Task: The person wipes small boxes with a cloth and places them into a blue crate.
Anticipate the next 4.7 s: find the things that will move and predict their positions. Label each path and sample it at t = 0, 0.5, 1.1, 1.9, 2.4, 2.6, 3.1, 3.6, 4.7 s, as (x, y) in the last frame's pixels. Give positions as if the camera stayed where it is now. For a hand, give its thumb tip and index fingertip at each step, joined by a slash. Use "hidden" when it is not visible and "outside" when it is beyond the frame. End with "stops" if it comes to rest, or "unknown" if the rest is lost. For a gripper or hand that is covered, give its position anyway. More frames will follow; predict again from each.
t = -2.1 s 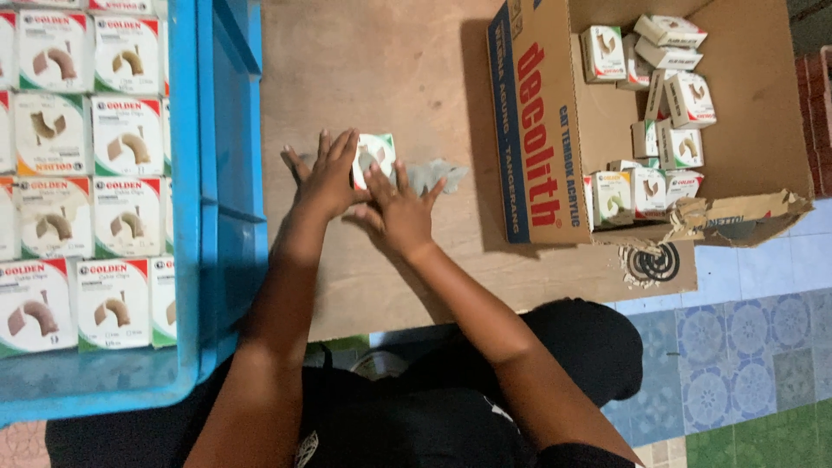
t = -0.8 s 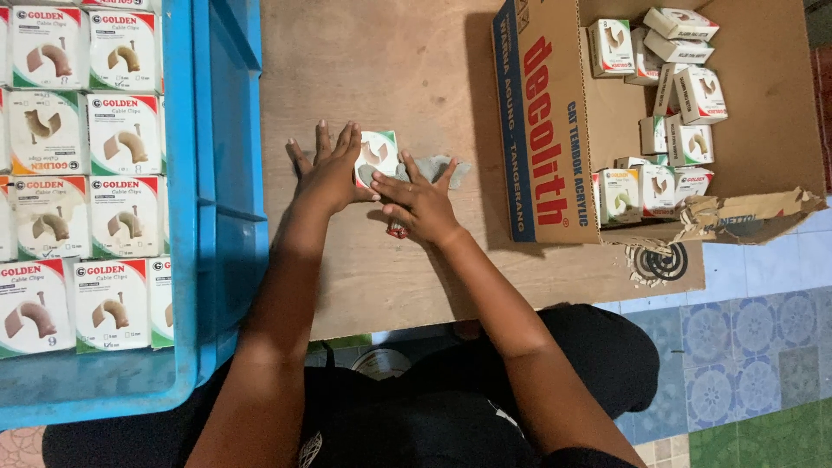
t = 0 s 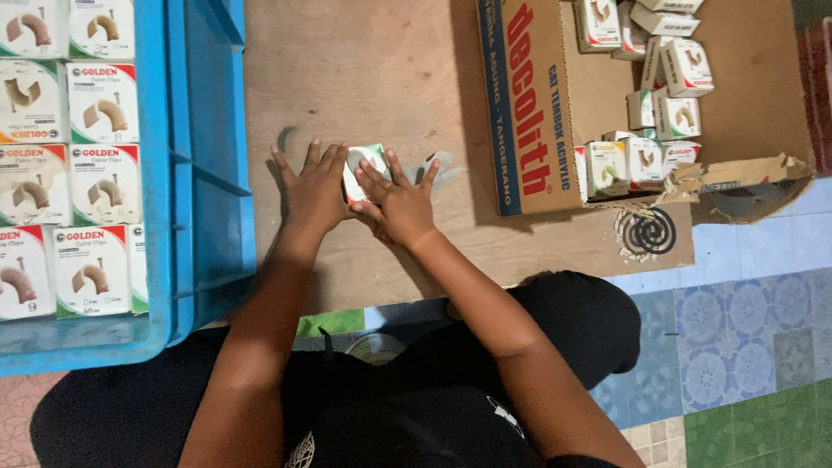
small white cable clip box: (367, 173) (361, 192) (355, 195) (361, 192) (358, 194) (353, 198) (362, 196) (363, 199) (358, 177)
grey cloth glove rag: (426, 174) (415, 187) (414, 178) (408, 193) (405, 190) (406, 183) (411, 201) (418, 198) (441, 192)
left hand: (359, 207)/(341, 145) (356, 230)/(338, 165) (362, 230)/(333, 164) (358, 232)/(335, 165) (364, 233)/(333, 166) (367, 230)/(332, 162) (370, 229)/(337, 164) (365, 236)/(340, 168) (361, 213)/(341, 154)
right hand: (355, 208)/(358, 174) (341, 231)/(351, 192) (352, 210)/(359, 175) (350, 254)/(341, 216) (339, 237)/(340, 195) (348, 211)/(354, 172) (362, 268)/(369, 214) (368, 249)/(365, 208) (376, 208)/(354, 164)

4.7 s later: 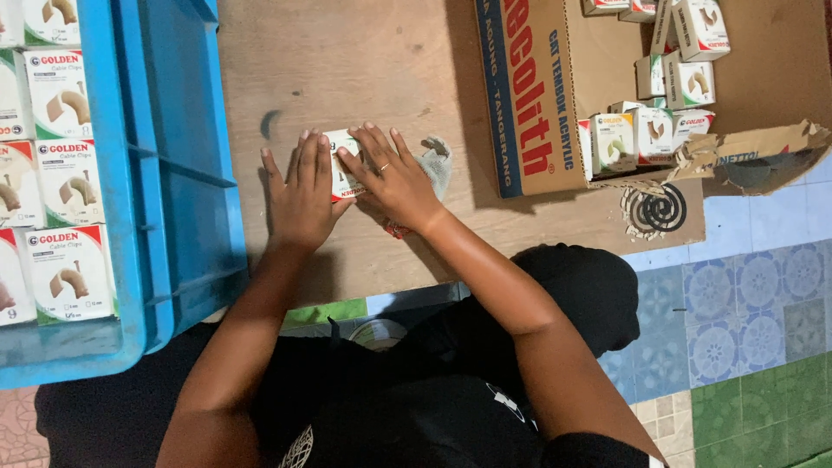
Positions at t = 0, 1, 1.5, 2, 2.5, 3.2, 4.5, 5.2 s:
small white cable clip box: (345, 164) (348, 178) (350, 183) (353, 186) stops
grey cloth glove rag: (434, 170) (434, 170) (434, 170) (436, 167) (416, 176) (419, 168) (401, 177) (417, 163)
left hand: (349, 201)/(325, 139) (322, 194)/(331, 192) (339, 228)/(337, 211) (348, 230)/(344, 215) (351, 225)/(343, 182) (348, 227)/(334, 171) (350, 226)/(334, 158) (356, 229)/(328, 162)
right hand: (366, 195)/(338, 149) (352, 196)/(354, 166) (359, 224)/(358, 193) (397, 179)/(391, 158) (390, 213)/(377, 214) (352, 215)/(358, 164) (352, 239)/(357, 218) (343, 224)/(348, 171)

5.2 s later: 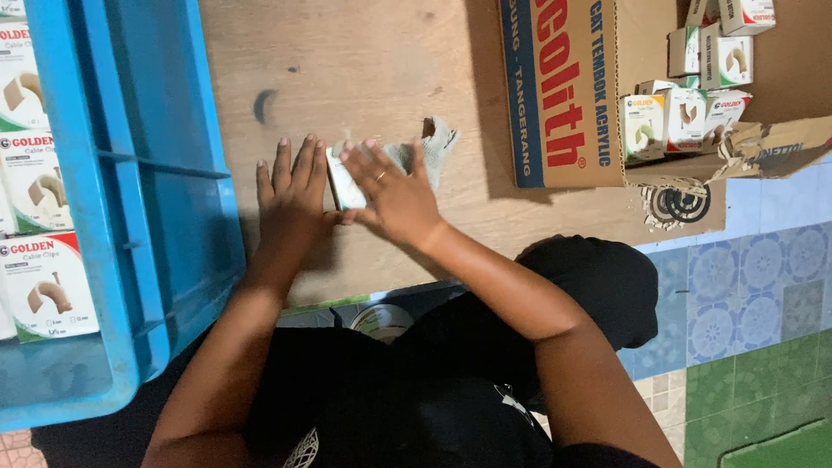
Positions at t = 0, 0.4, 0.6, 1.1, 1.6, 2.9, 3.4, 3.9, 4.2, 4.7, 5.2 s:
grey cloth glove rag: (424, 156) (420, 151) (422, 155) (416, 168) (422, 167) (415, 153) (415, 155) (418, 159) (421, 164) (417, 173) (415, 168)
right hand: (339, 218)/(343, 156) (340, 210)/(342, 149) (335, 222)/(331, 164) (349, 251)/(363, 198) (354, 238)/(351, 192) (343, 210)/(339, 157) (337, 215)/(339, 165) (359, 230)/(366, 184) (363, 228)/(365, 180) (353, 250)/(347, 214) (339, 238)/(345, 199)

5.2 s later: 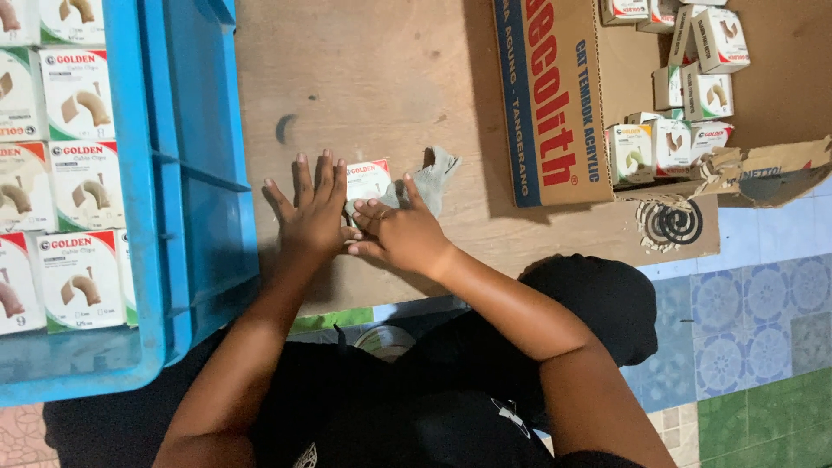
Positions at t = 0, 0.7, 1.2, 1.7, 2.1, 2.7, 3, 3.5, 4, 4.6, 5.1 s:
right hand: (352, 248)/(357, 214) (348, 238)/(356, 199) (349, 236)/(356, 198) (378, 253)/(384, 222) (371, 252)/(379, 223) (369, 260)/(362, 237) (384, 248)/(387, 228) (370, 216)/(370, 177) (362, 218)/(367, 171) (358, 214)/(358, 185) (375, 228)/(372, 192)

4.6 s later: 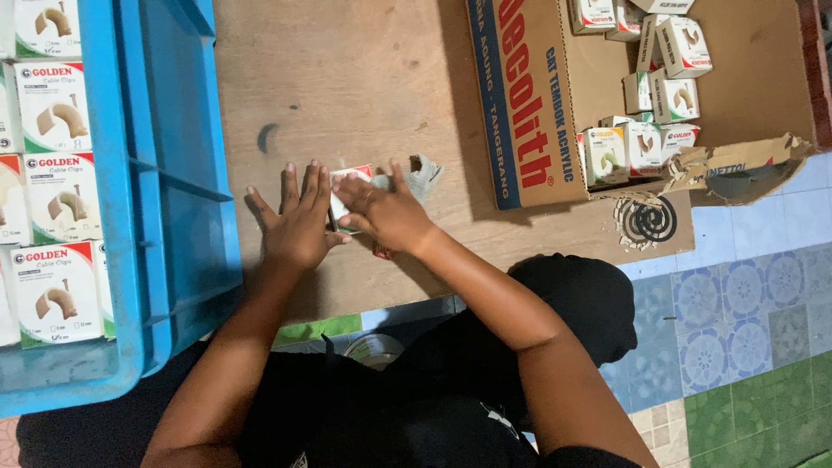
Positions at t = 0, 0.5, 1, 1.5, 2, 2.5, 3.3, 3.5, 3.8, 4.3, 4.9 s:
right hand: (340, 222)/(339, 193) (357, 234)/(353, 199) (349, 247)/(350, 211) (331, 239)/(333, 190) (350, 233)/(357, 174) (363, 265)/(361, 219) (337, 224)/(339, 181) (350, 265)/(347, 231) (363, 266)/(363, 230) (347, 249)/(353, 209) (336, 248)/(338, 196)

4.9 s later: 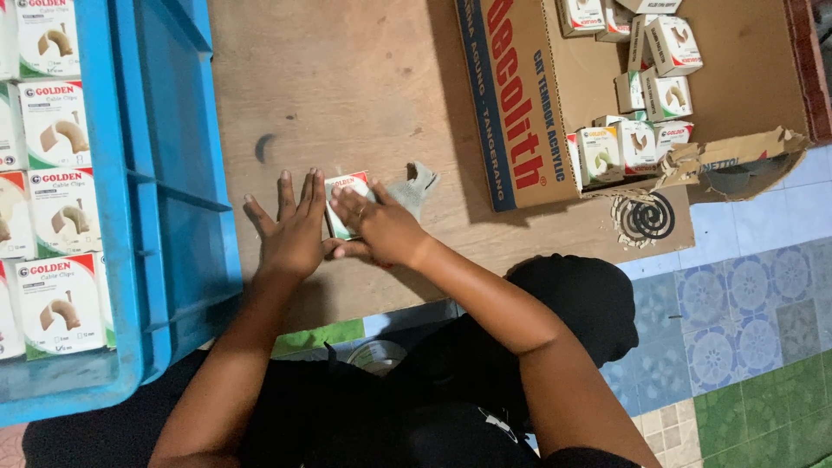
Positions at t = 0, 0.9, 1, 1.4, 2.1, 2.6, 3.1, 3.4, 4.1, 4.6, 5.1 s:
grey cloth glove rag: (408, 192) (404, 199) (406, 197) (406, 190) (411, 191) (403, 202) (407, 191) (409, 195) (405, 199) (398, 227) (405, 224)
left hand: (339, 239)/(316, 173) (337, 238)/(319, 178) (342, 239)/(320, 177) (337, 238)/(322, 177) (344, 239)/(325, 178) (337, 240)/(321, 175) (342, 239)/(319, 174) (342, 241)/(324, 177) (342, 244)/(325, 176) (346, 241)/(330, 184) (340, 238)/(334, 184)
right hand: (335, 257)/(336, 206) (342, 276)/(343, 244) (349, 266)/(353, 241) (333, 245)/(335, 207) (343, 240)/(357, 204) (333, 284)/(335, 236) (333, 245)/(335, 201) (341, 247)/(354, 204) (340, 277)/(335, 228) (368, 213)/(384, 178) (368, 234)/(347, 178)

